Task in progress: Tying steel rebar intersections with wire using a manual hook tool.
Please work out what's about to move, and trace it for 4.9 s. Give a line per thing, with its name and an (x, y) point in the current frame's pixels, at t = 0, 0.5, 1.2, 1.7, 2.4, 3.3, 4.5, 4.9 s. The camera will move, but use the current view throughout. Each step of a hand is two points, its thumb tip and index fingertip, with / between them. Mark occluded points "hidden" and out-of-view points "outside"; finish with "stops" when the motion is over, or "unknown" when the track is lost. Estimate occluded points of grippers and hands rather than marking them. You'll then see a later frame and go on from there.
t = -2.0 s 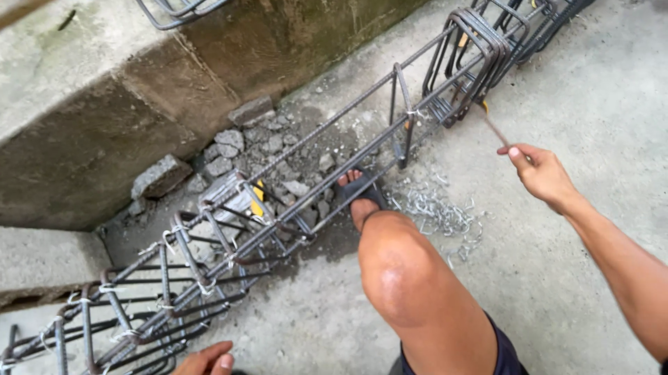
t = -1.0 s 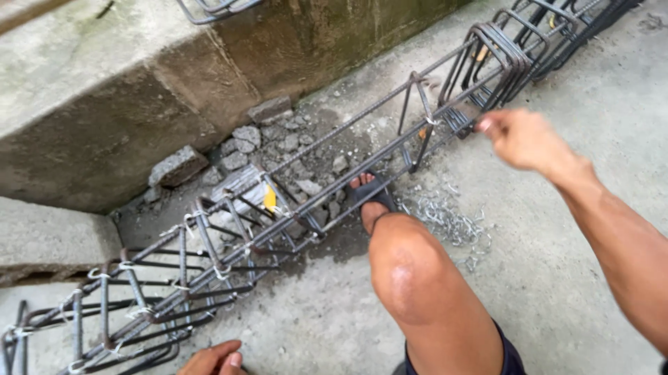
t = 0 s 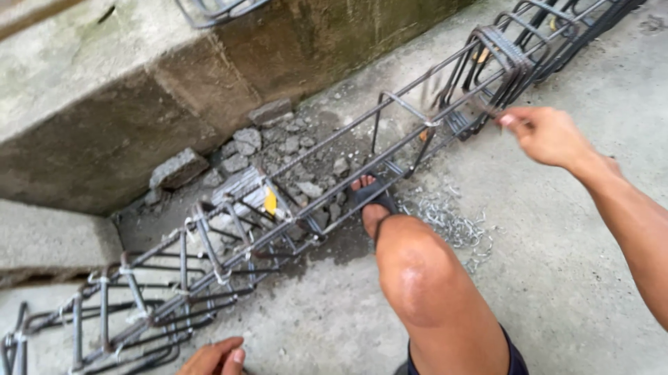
rusty rebar hook tool: (493, 112) (492, 117) (519, 139) (486, 174) (500, 155) (458, 149) (438, 188) (442, 153)
square rebar stirrup: (402, 133) (401, 142) (401, 142) (401, 142) (401, 142) (401, 142) (401, 142) (379, 158)
left hand: (238, 354)/(237, 344) (242, 345)/(244, 334) (238, 357)/(236, 347) (235, 353)/(235, 343) (216, 348)/(215, 337) (251, 316)/(249, 306) (261, 325)/(259, 316) (266, 326)/(264, 318)
right hand: (510, 120)/(503, 124) (508, 123)/(501, 121) (529, 158)/(517, 158) (497, 192)/(486, 190) (513, 176)/(504, 171) (470, 155)/(457, 163) (469, 193)/(459, 198) (467, 163)/(460, 177)

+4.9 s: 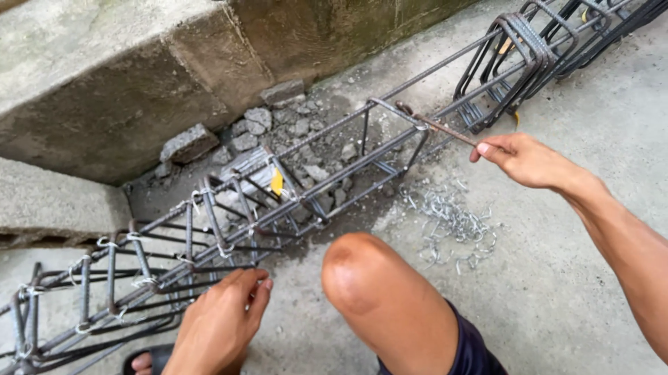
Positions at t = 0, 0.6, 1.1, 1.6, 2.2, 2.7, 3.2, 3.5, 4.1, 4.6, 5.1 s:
rusty rebar hook tool: (459, 136) (469, 185) (450, 187) (482, 182) (421, 127) (457, 103) (424, 158) (421, 166) (452, 129) (444, 175) (418, 204)
square rebar stirrup: (392, 135) (393, 133) (389, 144) (375, 145) (375, 145) (375, 145) (366, 151) (365, 150) (361, 152) stops
left hand: (265, 290)/(265, 283) (266, 285)/(265, 280) (266, 290)/(265, 283) (262, 293)/(260, 286) (263, 297)/(260, 289) (257, 302)/(254, 295) (263, 293)/(260, 272) (274, 284)/(271, 270) (269, 286)/(268, 275) (263, 291)/(260, 281) (259, 296)/(258, 284)
right hand: (485, 149)/(476, 163) (483, 202)/(467, 208) (468, 206)/(456, 211) (503, 203)/(490, 199) (440, 151)/(427, 150) (468, 128)/(456, 134) (443, 171)/(435, 181) (435, 176)/(425, 187) (461, 148)/(445, 154) (458, 196)/(443, 197) (436, 221)/(426, 226)

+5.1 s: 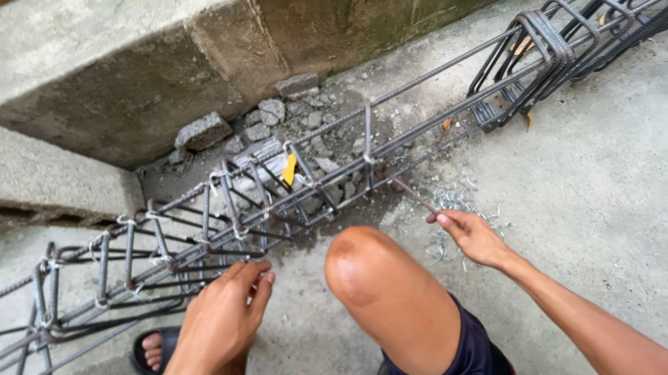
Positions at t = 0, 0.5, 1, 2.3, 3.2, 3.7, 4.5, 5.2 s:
rusty rebar hook tool: (425, 203) (435, 216) (409, 173) (381, 187) (208, 196) (280, 145) (257, 167) (335, 72)
square rebar stirrup: (369, 149) (368, 153) (351, 155) stops
short silver tie wire: hidden hidden hidden hidden hidden (490, 236) (416, 141) (338, 130)
left hand: (267, 282)/(266, 271) (267, 282)/(266, 272) (269, 283)/(267, 274) (270, 246)/(267, 216) (188, 276)/(195, 258) (269, 231)/(270, 215) (289, 291)/(270, 304) (322, 171)/(323, 173)
right hand: (443, 220)/(432, 225) (459, 234)/(447, 235) (426, 188)/(416, 194) (411, 191)/(413, 196) (458, 239)/(457, 237) (487, 245)/(489, 246) (438, 127)/(427, 129) (346, 128)/(329, 143)

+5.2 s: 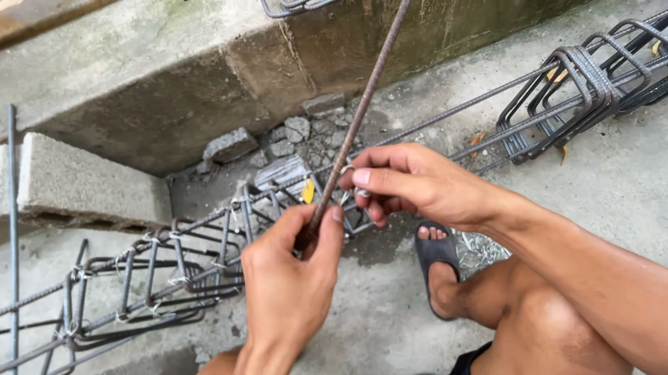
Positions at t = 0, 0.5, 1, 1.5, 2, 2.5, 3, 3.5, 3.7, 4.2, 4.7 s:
rusty rebar hook tool: (355, 125) (331, 116) (259, 103) (312, 98) (326, 85) (317, 88) (298, 103) (282, 134) (276, 133) (284, 141) (298, 155)
short silver tie wire: (353, 179) (325, 157) (295, 174) (305, 163) (315, 152) (334, 144) (344, 147) (353, 151) (358, 147) (353, 151) (354, 143)
left hand: (334, 221)/(335, 221) (318, 192)/(320, 206) (307, 196)/(276, 183) (333, 188)/(309, 179) (318, 156)/(309, 145) (313, 153)/(303, 141) (311, 161)/(303, 153) (290, 209)/(283, 190) (286, 212)/(279, 192) (287, 217)/(283, 197) (294, 222)/(292, 206)
right hand: (361, 180)/(343, 190) (330, 163)/(323, 164) (303, 192)/(310, 182) (307, 183)/(327, 192) (324, 150)/(323, 162) (334, 156)/(329, 145) (350, 152)/(345, 140) (351, 150)/(354, 149) (356, 148)/(358, 151) (351, 152)/(356, 151) (354, 140)/(355, 141)

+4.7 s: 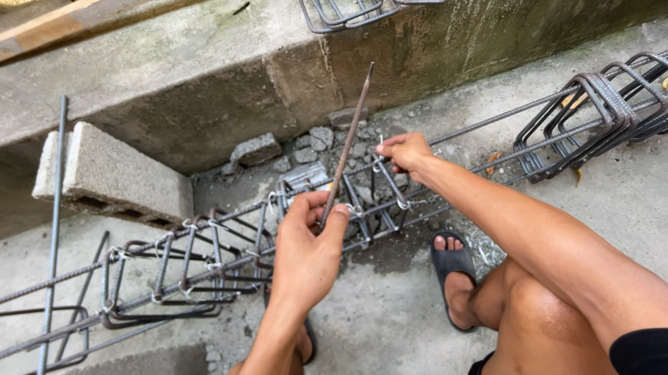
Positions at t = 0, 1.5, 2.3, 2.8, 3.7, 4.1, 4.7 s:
rusty rebar hook tool: (345, 154) (338, 183) (336, 183) (341, 179) (330, 181) stops
short silver tie wire: (380, 152) (383, 154) (383, 155) (379, 154) (379, 138) (380, 138) (376, 149)
left hand: (340, 214)/(336, 201) (323, 205)/(331, 201) (310, 204)/(321, 198) (318, 212)/(329, 201) (315, 217)/(315, 207) (313, 219)/(311, 209) (311, 223)/(309, 218)
right hand: (380, 149)/(380, 150) (389, 155)/(392, 152) (389, 156)/(392, 153) (381, 154)/(384, 150) (378, 144)/(386, 144) (376, 144)/(386, 149) (375, 167)/(375, 144)

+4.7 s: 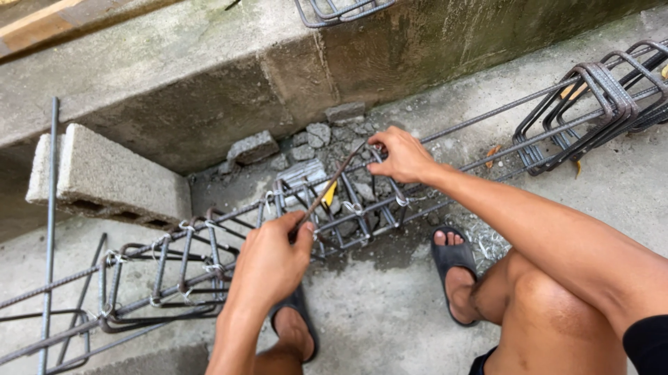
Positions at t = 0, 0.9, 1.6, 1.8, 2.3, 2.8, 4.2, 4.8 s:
rusty rebar hook tool: (325, 192) (317, 199) (311, 196) (311, 192) (298, 191) (299, 169) (365, 147) (332, 156)
left hand: (306, 231)/(304, 225) (303, 234)/(302, 235) (287, 234)/(291, 214) (283, 233)/(289, 208) (272, 217)/(268, 206) (268, 188)/(263, 187) (344, 159)/(326, 164) (283, 175)/(266, 194)
right hand: (372, 168)/(372, 144) (370, 164)/(367, 148) (374, 159)/(372, 135) (375, 161)/(373, 136) (374, 162)/(371, 147) (371, 167)/(372, 142) (374, 167)/(373, 161) (376, 166)/(373, 158)

